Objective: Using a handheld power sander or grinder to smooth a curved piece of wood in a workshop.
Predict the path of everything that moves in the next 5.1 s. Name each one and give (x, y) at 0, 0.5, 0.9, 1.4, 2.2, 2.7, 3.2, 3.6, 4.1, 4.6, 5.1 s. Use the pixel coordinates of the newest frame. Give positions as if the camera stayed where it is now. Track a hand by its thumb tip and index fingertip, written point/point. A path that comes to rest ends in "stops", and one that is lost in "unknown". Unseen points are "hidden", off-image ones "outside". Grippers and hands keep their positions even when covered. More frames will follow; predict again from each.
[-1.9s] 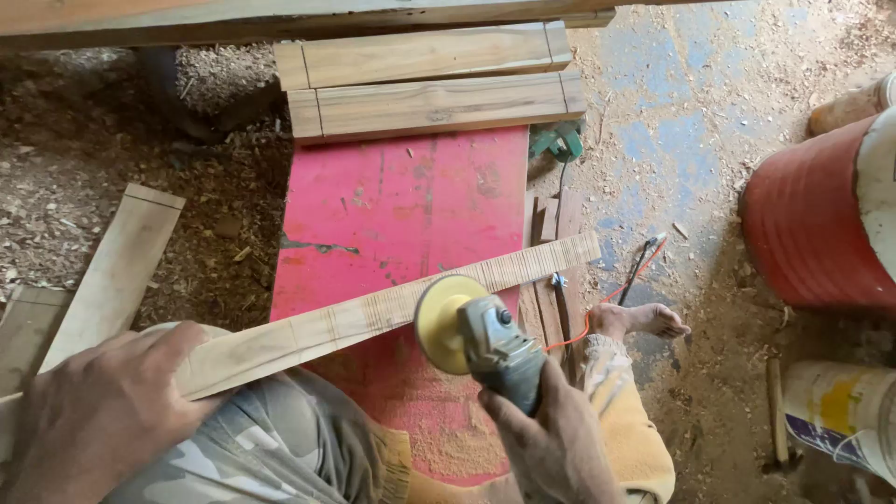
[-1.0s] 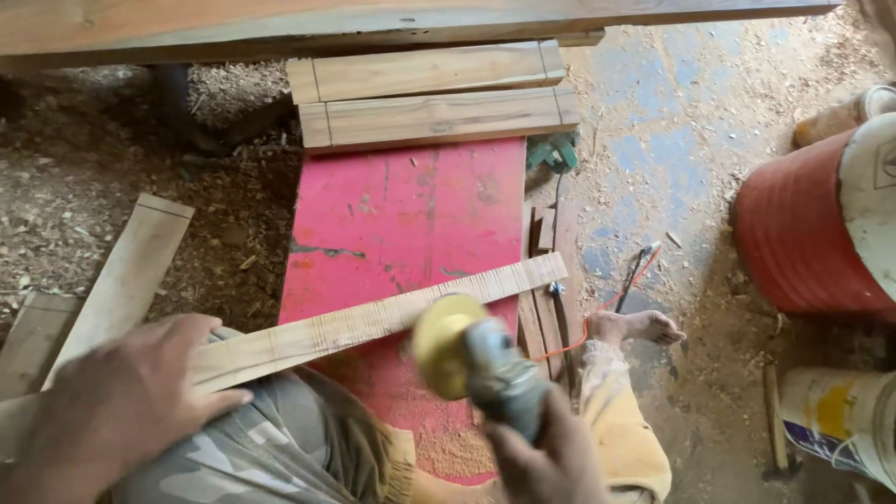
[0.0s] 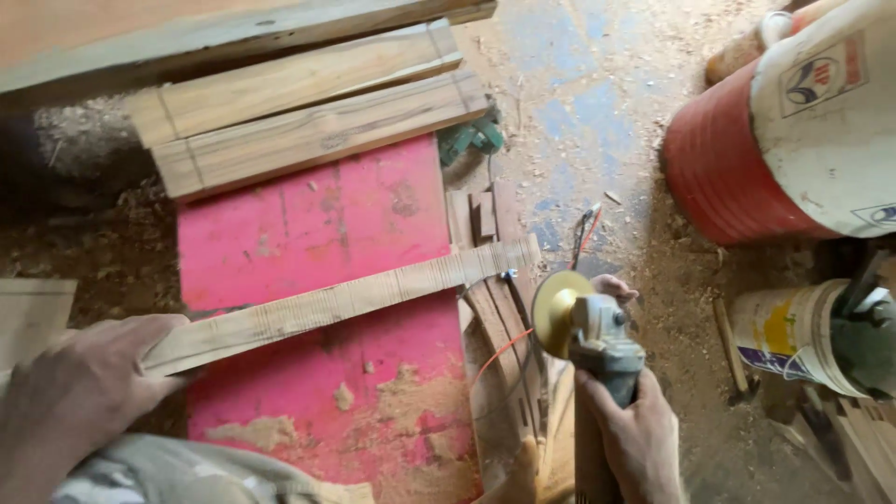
angle grinder with yellow sanding disc: (603, 353) (595, 361) (608, 366) (458, 396) (446, 364) (355, 424) (467, 373) (315, 493) (450, 388) (416, 436) (356, 485)
long curved wooden piece with slot: (259, 323) (276, 327) (215, 383) (170, 421) (151, 444) (160, 435) (217, 422) (213, 421) (224, 420) (227, 420) (210, 426)
left hand: (174, 380)/(172, 320) (273, 367)/(260, 302) (116, 471)/(102, 391) outside outside outside outside/(60, 470) outside/(60, 476) outside/(62, 468) outside/(67, 471) outside/(60, 476)
right hand: (585, 375)/(611, 369) (570, 387)/(620, 357) (590, 411)/(625, 372) (454, 449)/(468, 398) (437, 403)/(468, 386) (345, 489)/(376, 417) (465, 420)/(482, 374) outside/(358, 451) (441, 430)/(454, 400) (401, 502)/(420, 441) outside/(384, 459)

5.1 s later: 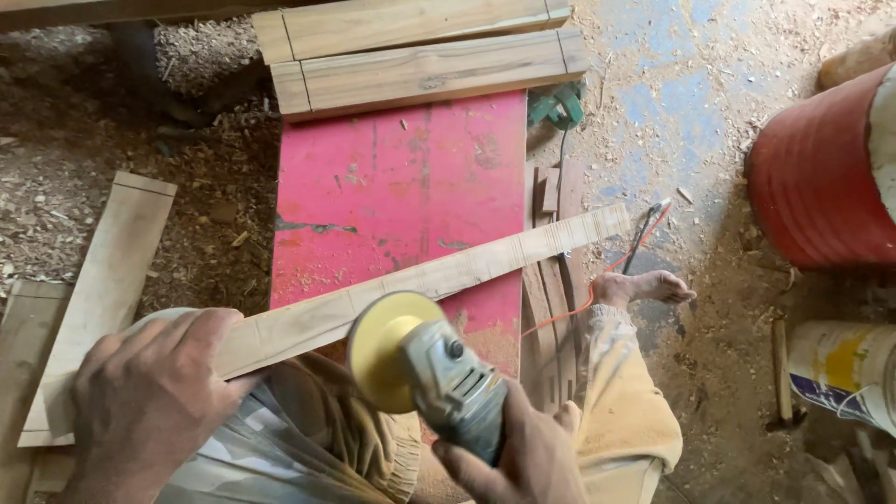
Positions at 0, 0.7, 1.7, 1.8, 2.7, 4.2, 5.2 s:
angle grinder with yellow sanding disc: (451, 388) (480, 364) (537, 326) (565, 310) (530, 331) (449, 395) (672, 382)
long curved wooden piece with slot: (333, 314) (335, 319) (340, 317) (337, 315) (324, 318) (326, 313) (418, 252)
left hand: (252, 379)/(227, 319) (254, 384)/(227, 322) (250, 378)/(224, 319) (248, 381)/(223, 319) (229, 382)/(190, 332) (232, 381)/(199, 324) (260, 288)/(262, 246)
right hand: (448, 454)/(477, 372) (475, 426)/(498, 381) (525, 371)/(546, 333) (550, 344)/(577, 321) (514, 373)/(523, 338) (445, 466)/(473, 380) (643, 416)/(687, 400)

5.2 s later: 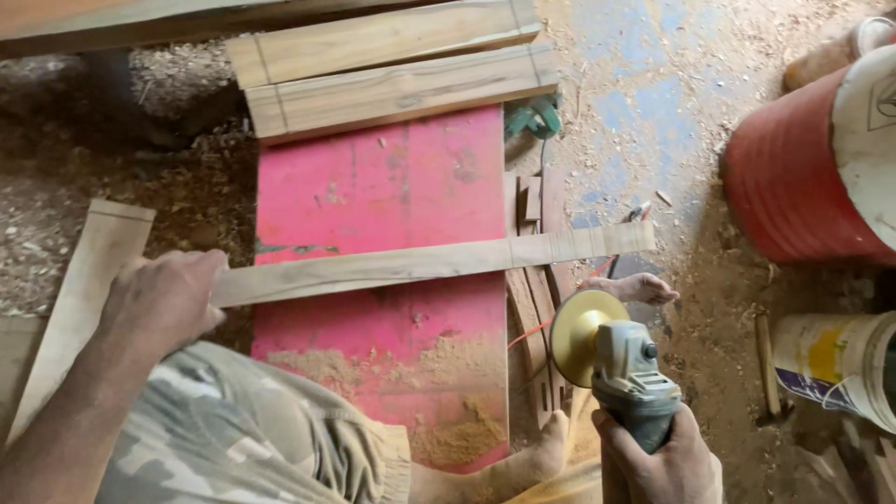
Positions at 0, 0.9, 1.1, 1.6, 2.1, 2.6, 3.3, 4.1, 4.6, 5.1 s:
angle grinder with yellow sanding disc: (630, 384) (569, 352) (534, 352) (538, 345) (485, 361) (517, 336) (658, 339) (562, 294) (544, 299) (565, 290)
long curved wooden piece with slot: (381, 267) (278, 373) (277, 375) (275, 377) (273, 374) (276, 373) (308, 294) (356, 272) stops
left hand: (217, 313)/(217, 270) (235, 438)/(209, 380) (226, 443)/(205, 377) (218, 444)/(200, 382) (223, 442)/(203, 374) (226, 447)/(200, 376) (258, 337)/(254, 282) (347, 306)/(351, 247) stops
right hand: (603, 419)/(646, 400) (553, 389)/(587, 363) (520, 388)/(551, 363) (531, 386)/(554, 352) (478, 410)/(503, 357) (506, 370)/(533, 353) (636, 358)/(668, 358) (552, 334)/(593, 305) (525, 331)/(576, 307) (551, 336)/(589, 326)

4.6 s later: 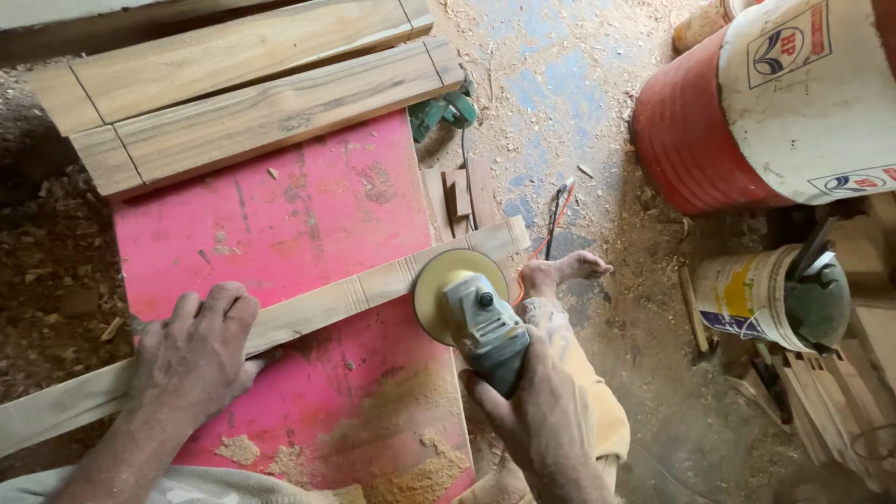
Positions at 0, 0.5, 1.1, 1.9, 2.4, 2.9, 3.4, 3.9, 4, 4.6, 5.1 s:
angle grinder with yellow sanding disc: (486, 330) (506, 315) (522, 298) (595, 344) (503, 359) (482, 357) (447, 380) (448, 363) (431, 371) (420, 388) (500, 341)
long curved wooden piece with slot: (269, 326) (271, 325) (264, 328) (206, 352) (171, 453) (165, 460) (169, 451) (165, 460) (159, 456) (157, 459) (177, 443)
left hand: (256, 368)/(252, 301) (257, 367)/(252, 303) (256, 369)/(250, 307) (72, 445)/(75, 390) outside outside outside outside outside outside outside
right hand: (469, 373)/(520, 332) (498, 372)/(537, 349) (507, 348)/(557, 329) (574, 381)/(612, 368) (495, 395)/(526, 320) (471, 401)/(502, 353) (438, 438)/(471, 372) (444, 419)/(466, 371) (422, 426)/(453, 363) (417, 450)/(441, 368) (489, 376)/(524, 353)

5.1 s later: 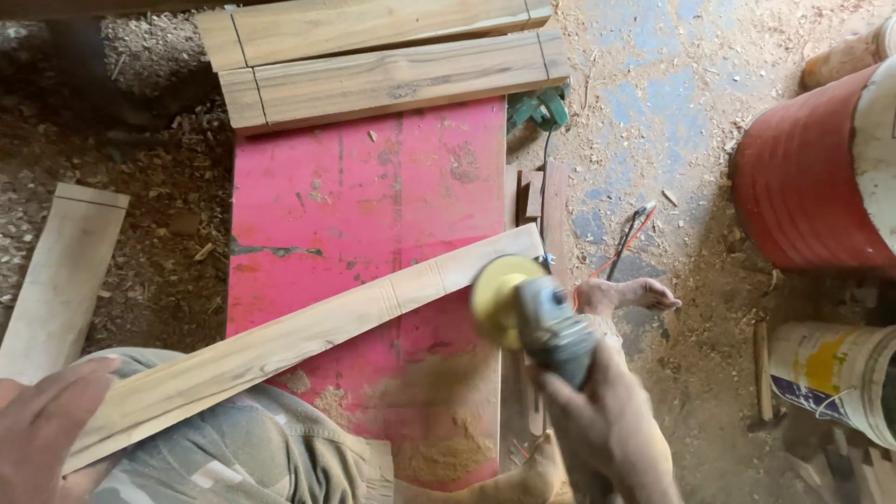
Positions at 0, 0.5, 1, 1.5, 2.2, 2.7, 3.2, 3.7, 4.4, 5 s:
angle grinder with yellow sanding disc: (552, 333) (492, 351) (438, 366) (402, 372) (411, 360) (401, 391) (430, 373) (524, 329) (558, 331) (746, 487)
long curved wooden piece with slot: (235, 363) (226, 365) (228, 361) (221, 363) (219, 363) (222, 360) (220, 362) (226, 369) (227, 361) (316, 248)
left hand: (119, 444)/(102, 377) (106, 452)/(93, 373) (109, 450)/(94, 371) (102, 450)/(92, 369) (96, 455)/(88, 372) (106, 449)/(94, 369) (106, 451)/(97, 368) (108, 461)/(102, 368) (93, 451)/(99, 355) (222, 284)/(231, 236)
right hand: (535, 364)/(573, 351) (477, 396)/(504, 359) (426, 420)/(463, 366) (393, 434)/(437, 373) (395, 414)/(432, 367) (389, 457)/(429, 395) (415, 426)/(441, 375) (502, 363)/(545, 347) (540, 362)/(565, 341) outside/(736, 486)

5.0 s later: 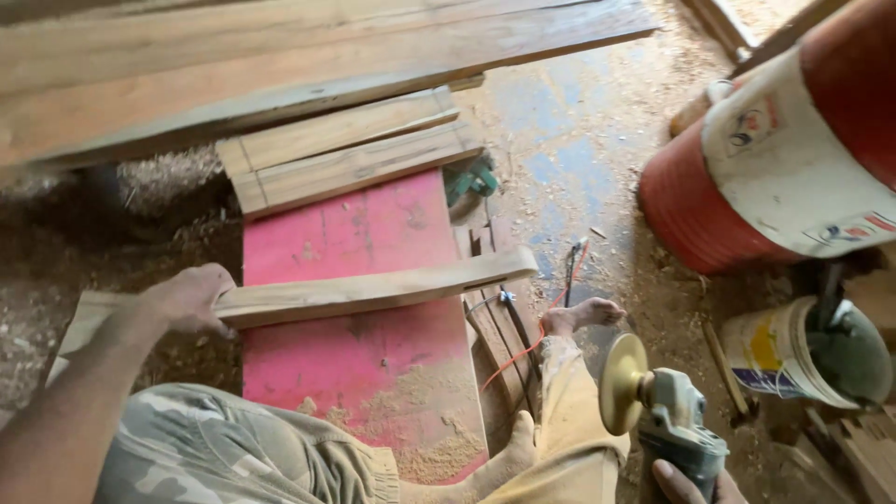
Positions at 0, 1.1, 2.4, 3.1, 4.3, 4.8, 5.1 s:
angle grinder with yellow sanding disc: (675, 424) (654, 391) (567, 374) (575, 348) (569, 375) (562, 392) (567, 377)
long curved wooden piece with slot: (301, 298) (328, 267) (324, 259) (318, 254) (304, 256) (364, 281) (351, 276)
left hand: (225, 335)/(231, 296) (465, 328)/(466, 294) (456, 315)/(454, 295) (447, 325)/(447, 299) (447, 307)/(435, 299) (452, 327)/(443, 299) (444, 310)/(437, 302)
right hand: (663, 463)/(671, 429) (676, 400)/(635, 392) (584, 365)/(556, 389) (590, 336)/(573, 360) (588, 370)/(567, 396) (580, 386)/(551, 402) (584, 371)/(557, 389)

